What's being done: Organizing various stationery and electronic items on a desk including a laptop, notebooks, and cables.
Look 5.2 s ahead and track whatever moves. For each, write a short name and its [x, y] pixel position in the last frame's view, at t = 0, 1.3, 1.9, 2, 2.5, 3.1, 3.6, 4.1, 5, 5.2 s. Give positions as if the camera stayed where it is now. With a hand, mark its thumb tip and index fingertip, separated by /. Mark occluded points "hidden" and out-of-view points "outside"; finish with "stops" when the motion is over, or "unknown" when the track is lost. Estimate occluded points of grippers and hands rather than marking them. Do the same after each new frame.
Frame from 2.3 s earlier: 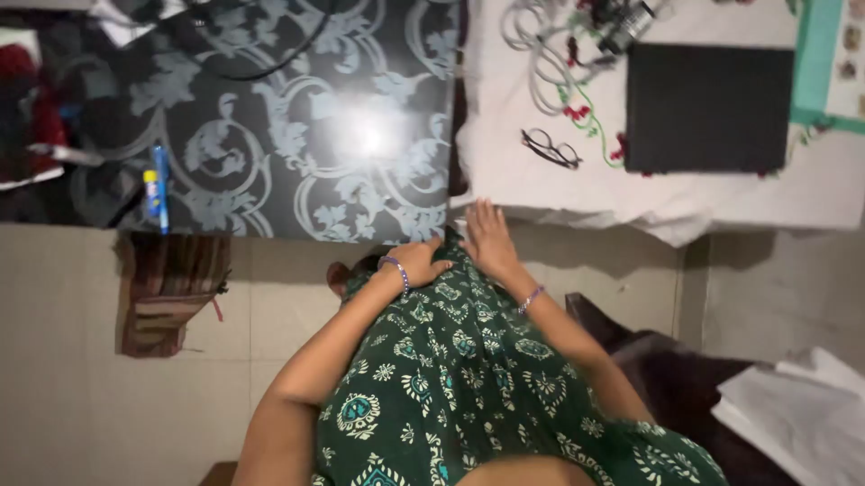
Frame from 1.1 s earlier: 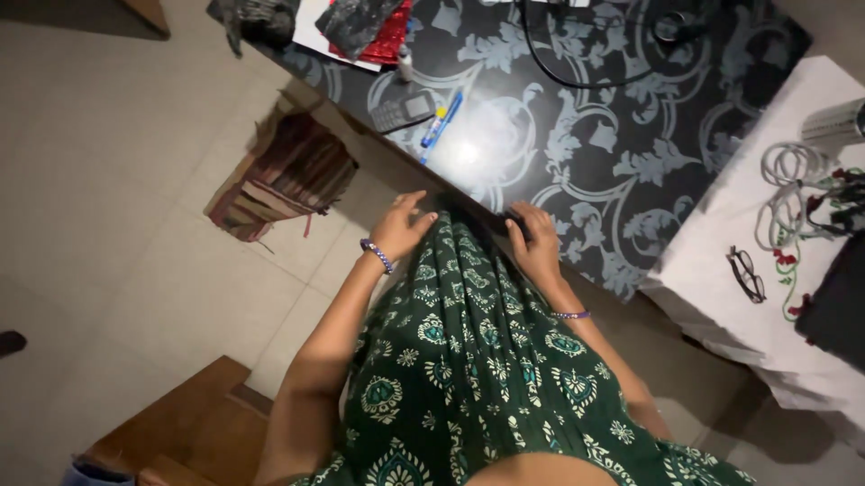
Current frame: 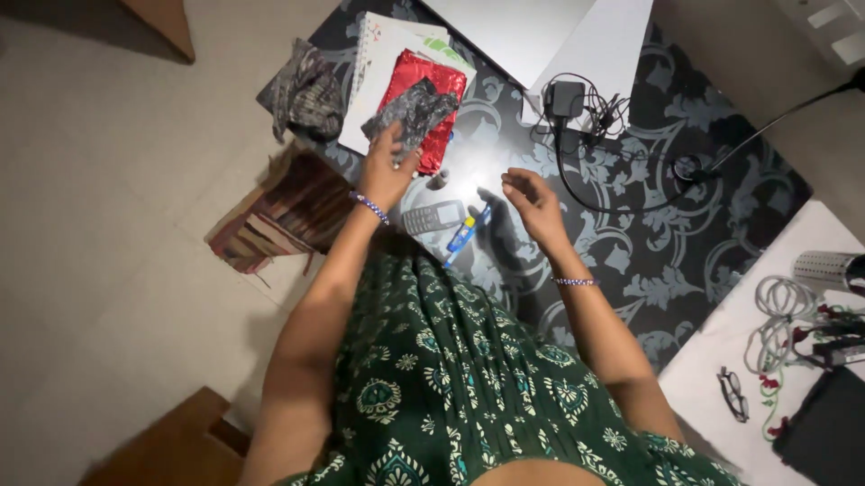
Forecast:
white spiral notebook: [383, 84] [383, 84] [383, 84] [383, 84] [383, 84] [396, 70] [380, 73] [378, 60] [387, 60] [400, 75]
bundle of red and black foil and paper sheets: [420, 108] [416, 100] [416, 99] [417, 99] [532, 83] [545, 117] [455, 90] [419, 92] [425, 100] [432, 150]
left hand: [418, 153]/[397, 122] [408, 132]/[381, 91] [407, 136]/[379, 96] [406, 137]/[381, 94] [403, 159]/[401, 110] [394, 127]/[403, 115] [341, 122]/[342, 111] [357, 127]/[356, 129] [370, 130]/[364, 128] [385, 131]/[382, 123]
right hand: [507, 189]/[510, 173] [435, 106]/[461, 86] [440, 104]/[460, 89] [438, 104]/[448, 102] [547, 100]/[563, 87] [558, 135]/[567, 127] [478, 95]/[492, 84] [424, 83]/[450, 78] [439, 83]/[459, 69] [450, 80]/[464, 71]

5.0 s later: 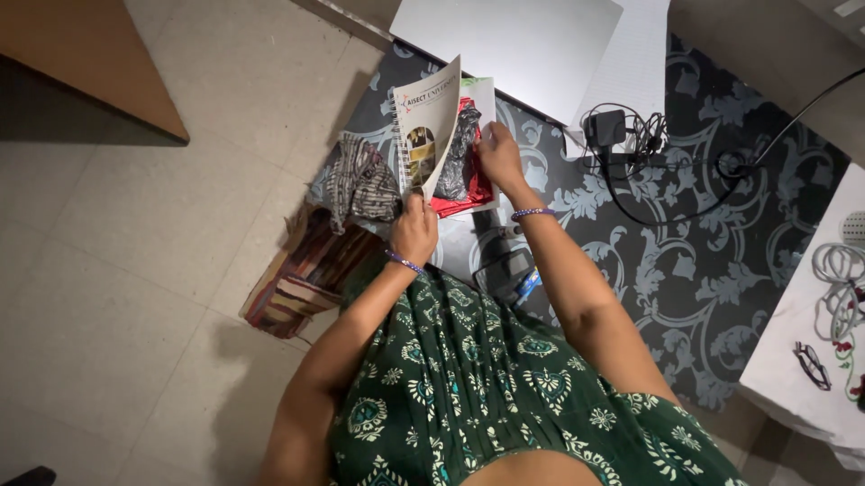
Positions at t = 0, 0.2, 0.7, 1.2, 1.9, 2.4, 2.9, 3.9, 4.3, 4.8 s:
white spiral notebook: [430, 132] [441, 140] [448, 145] [453, 136] [548, 223] [657, 437] outside [695, 360] [657, 320] [629, 308]
bundle of red and black foil and paper sheets: [464, 155] [478, 201] [478, 209] [475, 209] [582, 122] [581, 474] outside [610, 373] [584, 350] [572, 350]
stack of white paper sheets: hidden hidden hidden hidden hidden [478, 185] [478, 185] [456, 150] [444, 145] [478, 123]
left hand: [429, 205]/[422, 203] [452, 207]/[445, 199] [463, 187]/[434, 163] [453, 179]/[412, 155] [490, 254]/[496, 237] [592, 413]/[597, 400] [619, 475]/[620, 460] [461, 210]/[456, 175] [455, 190]/[452, 182] [456, 162]/[460, 143]
right hand: [478, 139]/[494, 120] [487, 133]/[496, 119] [481, 145]/[493, 142] [474, 153]/[478, 142] [574, 266]/[572, 232] [648, 460]/[655, 430] outside [677, 388]/[682, 376] [641, 351]/[643, 342] [621, 347]/[617, 350]

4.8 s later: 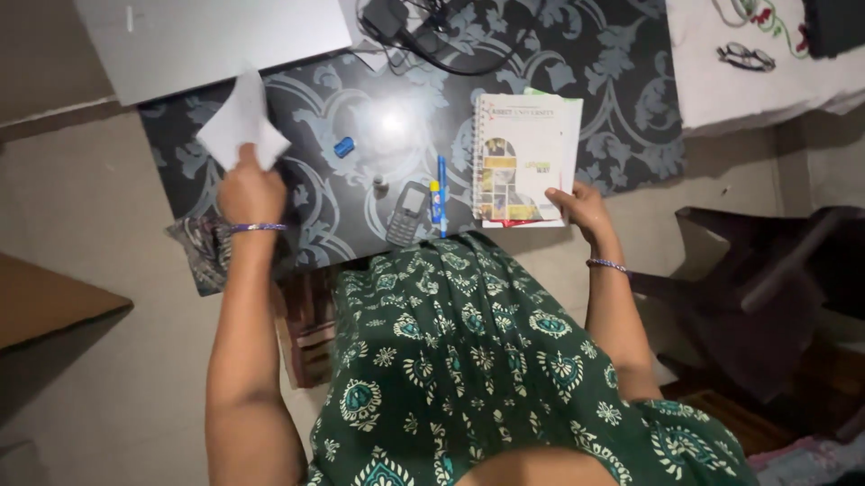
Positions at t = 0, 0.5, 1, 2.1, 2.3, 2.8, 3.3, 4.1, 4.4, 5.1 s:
white spiral notebook: [523, 158] [529, 119] [529, 119] [599, 140] [588, 142] [577, 147] [555, 150] [568, 168] [645, 150] outside
bundle of red and black foil and paper sheets: [520, 223] [550, 194] [590, 157] [569, 131] [547, 129] [565, 121] [492, 225] [519, 238] [560, 228] [733, 202]
stack of white paper sheets: [243, 124] [592, 136] [650, 218] [636, 183] [585, 168] [563, 162] [564, 139] [574, 159] [643, 156] [830, 148]
left hand: [265, 170]/[253, 151] [525, 207]/[548, 181] [591, 224]/[573, 197] [538, 171]/[564, 125] [528, 171]/[537, 134] [542, 179]/[547, 135] [563, 202]/[555, 169] [508, 173]/[494, 154] [566, 157]/[557, 138] [732, 127]/[725, 111]
right hand: [550, 191]/[553, 194] [627, 192]/[583, 172] [640, 232]/[638, 217] [636, 203]/[629, 190] [590, 180]/[580, 168] [569, 169]/[583, 151] [556, 171]/[554, 160] [556, 187]/[549, 171] [605, 175]/[593, 163] [772, 184]/[749, 172]

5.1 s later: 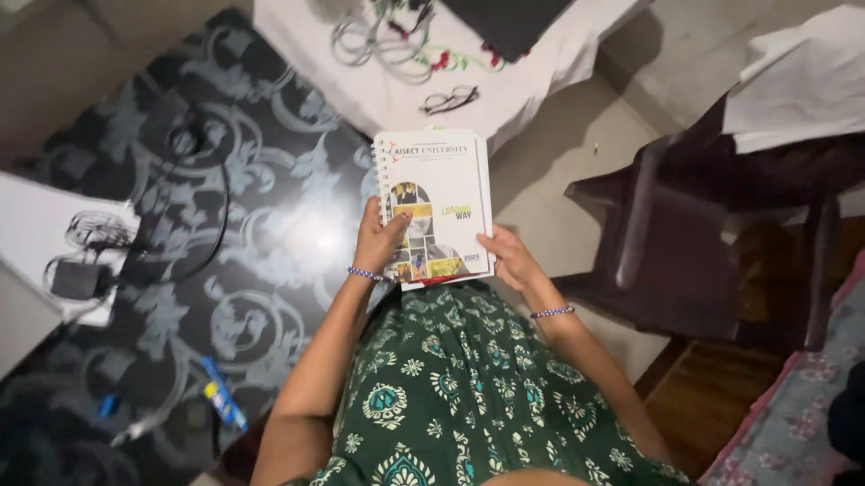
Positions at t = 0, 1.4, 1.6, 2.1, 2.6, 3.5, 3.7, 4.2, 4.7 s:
white spiral notebook: [432, 207] outside outside outside outside outside outside hidden hidden
bundle of red and black foil and paper sheets: [443, 281] outside outside outside outside hidden hidden hidden hidden
stack of white paper sheets: [484, 196] outside outside outside hidden hidden hidden hidden hidden
left hand: [407, 214]/[398, 200] outside outside outside [523, 5]/[507, 16] [458, 255]/[442, 256] [452, 294]/[435, 294] [360, 361]/[344, 362] [257, 421]/[242, 429]
right hand: [482, 234]/[467, 227] outside outside outside outside [462, 165]/[455, 161] [435, 200]/[426, 198] [318, 268]/[312, 264] [252, 324]/[245, 321]

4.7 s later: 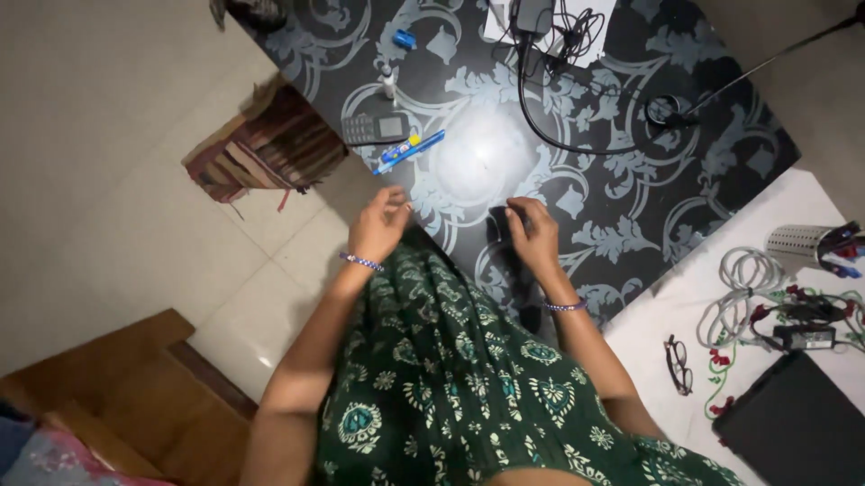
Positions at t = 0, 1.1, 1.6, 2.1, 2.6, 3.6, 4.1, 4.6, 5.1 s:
blue pen: [409, 153] [416, 153] [468, 171] [450, 203] [473, 223] outside [678, 464] [798, 441] outside
blue glue stick with yellow cap: [400, 149] [400, 149] [400, 149] [397, 153] [465, 208] [522, 406] [633, 388] [737, 375] outside
small blue pencil sharpener: [404, 40] [406, 38] [405, 30] [385, 68] [415, 157] [523, 378] [626, 359] [667, 340] [732, 338]
left hand: [408, 207]/[399, 190] [395, 53]/[411, 31] [401, 36]/[408, 26] [378, 71]/[388, 64] [408, 153]/[431, 146] [530, 403]/[530, 402] [640, 383]/[638, 381] [691, 354]/[691, 352] [762, 350]/[757, 339]
right hand: [510, 210]/[512, 202] [432, 130]/[450, 129] [493, 143]/[488, 131] [371, 153]/[418, 123] [439, 208]/[487, 192] [531, 465]/[539, 452] [669, 438]/[678, 432] [780, 415]/[786, 411] outside

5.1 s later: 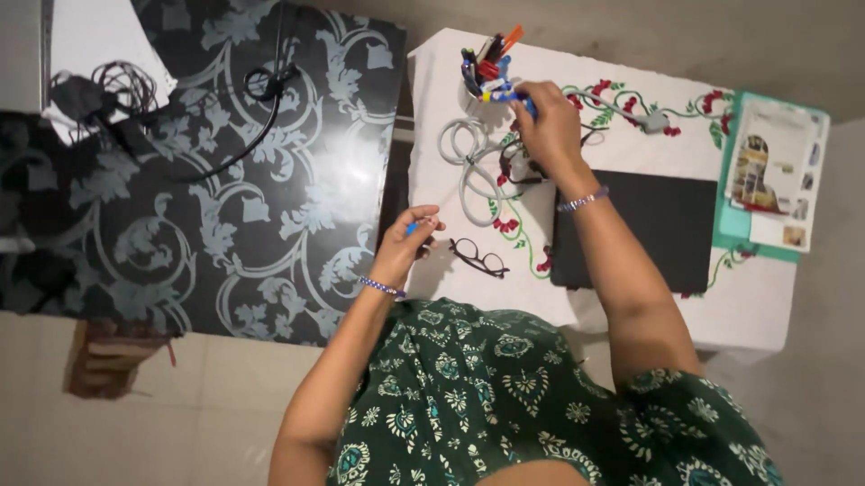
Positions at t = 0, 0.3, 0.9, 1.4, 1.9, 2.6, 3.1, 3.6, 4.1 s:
blue pen: [530, 107] [565, 98] [555, 94] [542, 15] [509, 40] [505, 67] [505, 67] hidden hidden
blue glue stick with yellow cap: [500, 96] [488, 82] hidden hidden hidden hidden hidden hidden hidden
small blue pencil sharpener: [411, 229] [418, 217] [432, 195] [429, 195] [434, 192] [448, 180] [487, 119] [501, 59] hidden
left hand: [431, 223]/[436, 212] [437, 209]/[440, 201] [452, 185]/[454, 180] [450, 184]/[452, 180] [454, 181]/[457, 176] [426, 149]/[456, 153] [442, 158]/[465, 157] [443, 188]/[454, 182] [386, 258]/[395, 248]
right hand: [512, 104]/[519, 90] [496, 84]/[489, 75] [489, 93]/[485, 90] outside [497, 42]/[497, 36] [479, 75]/[484, 51] [492, 127]/[492, 110] [500, 67]/[497, 48] [495, 136]/[494, 126]

